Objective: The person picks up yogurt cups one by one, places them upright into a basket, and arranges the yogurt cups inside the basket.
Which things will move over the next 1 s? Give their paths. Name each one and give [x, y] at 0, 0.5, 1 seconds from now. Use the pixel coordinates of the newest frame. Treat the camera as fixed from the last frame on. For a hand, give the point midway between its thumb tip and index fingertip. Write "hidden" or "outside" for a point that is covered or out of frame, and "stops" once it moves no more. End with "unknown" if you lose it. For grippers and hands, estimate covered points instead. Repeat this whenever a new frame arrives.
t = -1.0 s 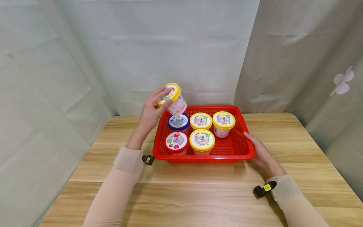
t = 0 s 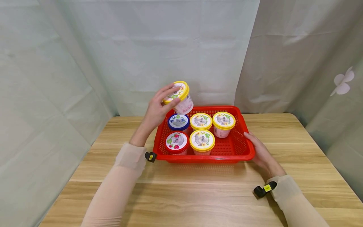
yogurt cup with yellow lid: [180, 98] [184, 97] [192, 98]
left hand: [173, 94] [178, 93] [187, 94]

